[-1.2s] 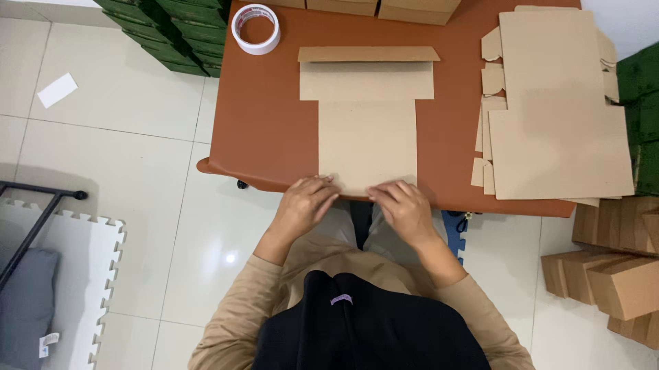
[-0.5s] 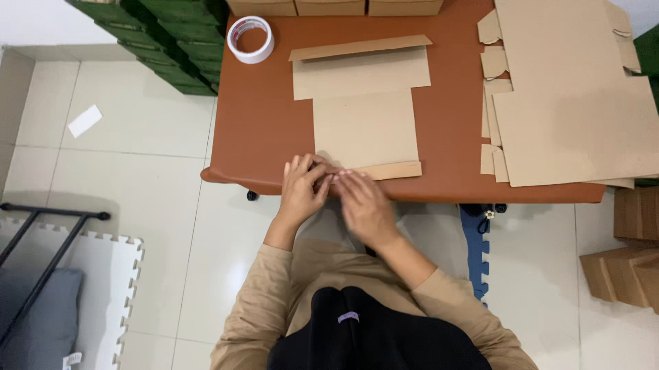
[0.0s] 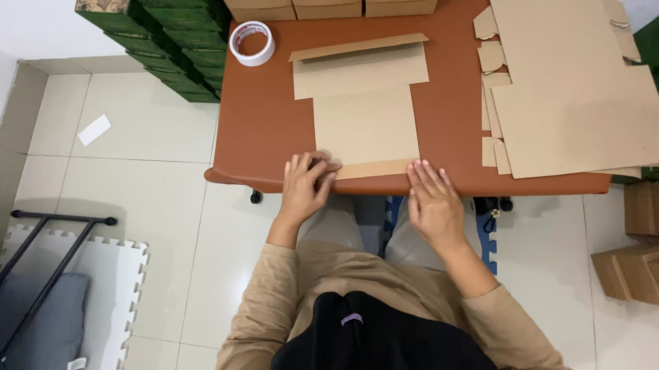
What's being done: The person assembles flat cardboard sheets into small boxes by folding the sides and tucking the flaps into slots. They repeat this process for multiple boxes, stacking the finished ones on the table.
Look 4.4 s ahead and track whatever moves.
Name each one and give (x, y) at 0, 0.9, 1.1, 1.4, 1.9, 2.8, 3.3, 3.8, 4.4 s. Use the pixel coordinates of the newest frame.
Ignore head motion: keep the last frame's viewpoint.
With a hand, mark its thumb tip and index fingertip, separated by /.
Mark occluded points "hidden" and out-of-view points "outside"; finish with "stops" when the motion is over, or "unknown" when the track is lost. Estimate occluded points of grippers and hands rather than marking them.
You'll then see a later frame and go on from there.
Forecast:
flat brown cardboard box blank: (364, 107) (372, 128) (373, 125) (368, 128) (367, 127) (368, 124) (367, 124) (371, 137) (398, 115)
left hand: (337, 177)/(336, 169) (326, 169)/(315, 177) (332, 153)/(320, 161) (332, 158)/(315, 149) (320, 150)/(338, 136) (319, 147)/(325, 120) (322, 148)/(319, 119) (320, 132)/(314, 116) (307, 165)/(303, 142)
right hand: (410, 190)/(406, 168) (426, 142)/(422, 148) (419, 114)/(423, 127) (406, 122)/(424, 108) (353, 190)/(362, 162) (349, 181)/(351, 159) (357, 144)/(363, 113) (389, 158)/(388, 161) (397, 184)/(396, 155)

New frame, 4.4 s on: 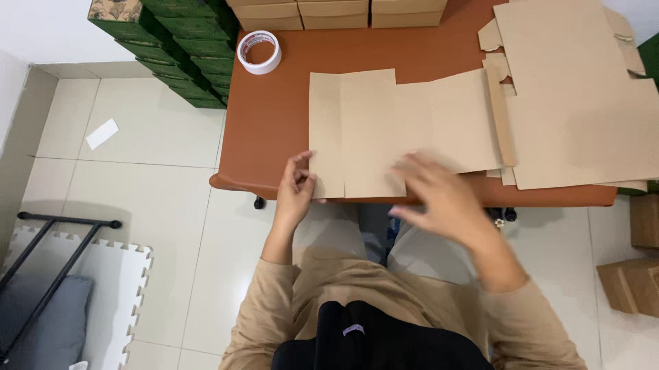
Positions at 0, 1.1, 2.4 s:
left hand: (311, 177)/(308, 154) (342, 167)/(346, 156) (309, 178)/(315, 176)
right hand: (399, 198)/(399, 169) (392, 177)/(381, 168) (340, 183)/(341, 168)

